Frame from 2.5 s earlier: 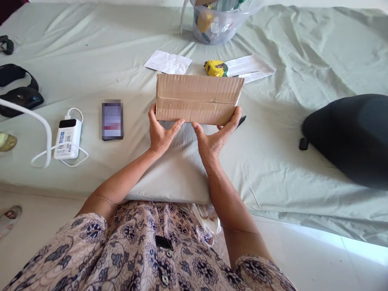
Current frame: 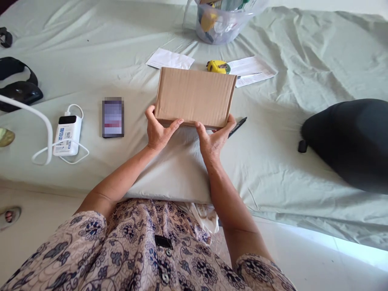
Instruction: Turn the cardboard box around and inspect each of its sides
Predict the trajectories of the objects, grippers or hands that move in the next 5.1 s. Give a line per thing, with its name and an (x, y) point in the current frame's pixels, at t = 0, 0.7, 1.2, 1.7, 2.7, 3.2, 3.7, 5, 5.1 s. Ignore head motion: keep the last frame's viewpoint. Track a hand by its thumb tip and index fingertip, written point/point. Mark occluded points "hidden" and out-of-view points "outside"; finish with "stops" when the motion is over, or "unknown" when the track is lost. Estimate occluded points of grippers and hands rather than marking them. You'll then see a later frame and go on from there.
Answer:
brown cardboard box with scribble: (195, 98) (194, 94) (202, 96) (198, 102) (197, 98) (205, 94) (201, 93) (196, 90) (196, 90)
left hand: (183, 121)/(156, 107) (174, 117)/(153, 105) (174, 121)/(157, 97) (170, 119)/(158, 104) (174, 117)/(156, 103) (182, 127)/(168, 109) (179, 125)/(171, 111) (160, 111)/(155, 98) (158, 110)/(154, 98)
right hand: (196, 124)/(224, 113) (223, 117)/(221, 110) (243, 115)/(227, 117) (238, 115)/(226, 122) (230, 117)/(224, 112) unknown

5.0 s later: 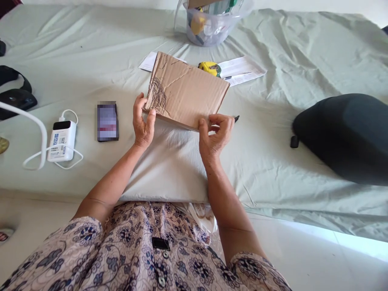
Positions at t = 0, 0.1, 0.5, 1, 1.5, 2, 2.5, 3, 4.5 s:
brown cardboard box with scribble: (186, 91) (186, 92) (184, 100) (189, 100) (181, 99) (175, 101) (188, 104) (184, 105) (191, 104)
left hand: (152, 113)/(148, 101) (151, 112)/(147, 100) (149, 113)/(143, 104) (155, 118)/(149, 110) (154, 112)/(144, 103) (149, 109)/(141, 106) (165, 125)/(149, 106) (163, 121)/(148, 103) (161, 122)/(148, 100)
right hand: (202, 121)/(207, 120) (205, 120)/(211, 117) (220, 117)/(221, 109) (234, 116)/(225, 112) (215, 119)/(212, 111) (203, 126)/(203, 119) (234, 114)/(223, 116) (226, 113)/(220, 125) (233, 111)/(236, 95)

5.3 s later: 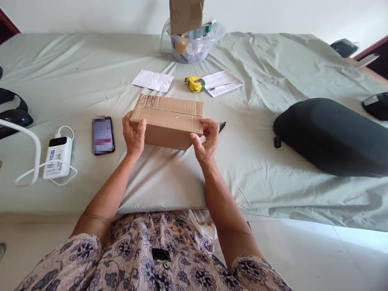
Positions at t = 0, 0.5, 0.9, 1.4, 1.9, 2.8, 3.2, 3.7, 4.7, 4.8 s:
brown cardboard box with scribble: (168, 121) (173, 120) (171, 115) (179, 116) (176, 119) (163, 115) (161, 115) (164, 115) (169, 110) (170, 109)
left hand: (142, 121)/(134, 113) (158, 130)/(140, 116) (152, 129)/(137, 113) (155, 132)/(142, 116) (158, 127)/(142, 123) (142, 120)/(133, 116) (154, 124)/(128, 104) (158, 125)/(154, 115) (155, 125)/(155, 120) (159, 130)/(156, 118)
right hand: (190, 133)/(198, 122) (189, 130)/(204, 118) (203, 127)/(207, 115) (212, 120)/(207, 123) (187, 128)/(204, 124) (189, 127)/(189, 137) (171, 136)/(175, 145) (184, 126)/(184, 139) (204, 120)/(200, 124) (206, 120)/(202, 122)

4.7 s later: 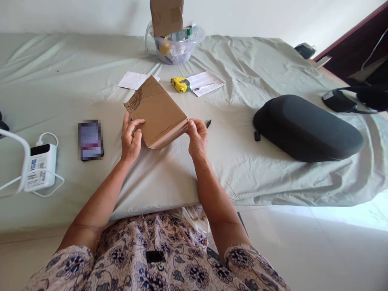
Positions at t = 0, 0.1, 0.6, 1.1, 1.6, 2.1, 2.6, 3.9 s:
brown cardboard box with scribble: (156, 112) (157, 111) (161, 108) (155, 106) (153, 104) (162, 107) (167, 110) (161, 110)
left hand: (143, 127)/(144, 123) (148, 132)/(144, 120) (146, 134)/(141, 114) (127, 123)/(138, 111) (136, 124)/(139, 122) (156, 136)/(153, 125) (150, 134)/(148, 126) (125, 121)/(126, 110)
right hand: (190, 120)/(187, 124) (192, 120)/(189, 122) (193, 119)/(191, 117) (161, 138)/(166, 122) (164, 135)/(168, 121) (171, 133)/(188, 111) (172, 133)/(195, 108) (183, 129)/(178, 116)

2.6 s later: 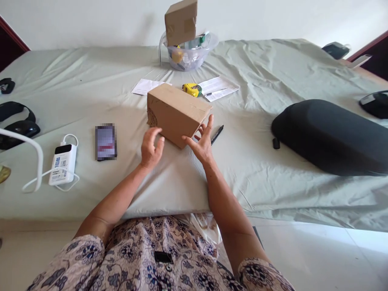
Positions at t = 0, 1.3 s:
left hand: (161, 138)/(160, 130) (139, 126)/(139, 115)
right hand: (182, 138)/(207, 114) (194, 134)/(189, 121)

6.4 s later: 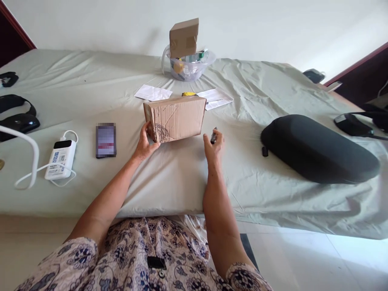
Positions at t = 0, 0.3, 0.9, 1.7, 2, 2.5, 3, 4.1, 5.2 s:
black smartphone: (105, 140) (105, 140) (105, 140) (105, 140) (116, 138) (123, 143) (132, 142) (150, 153) (108, 145)
black marker pen: (214, 137) (208, 138) (206, 140) (204, 143) stops
right hand: (205, 135)/(211, 130) (197, 142)/(204, 136) (201, 142)/(201, 130) (214, 134)/(215, 125) (217, 136)/(219, 125) (173, 147)/(170, 144) (158, 169)/(152, 157) (161, 176)/(155, 169) (196, 139)/(182, 143)

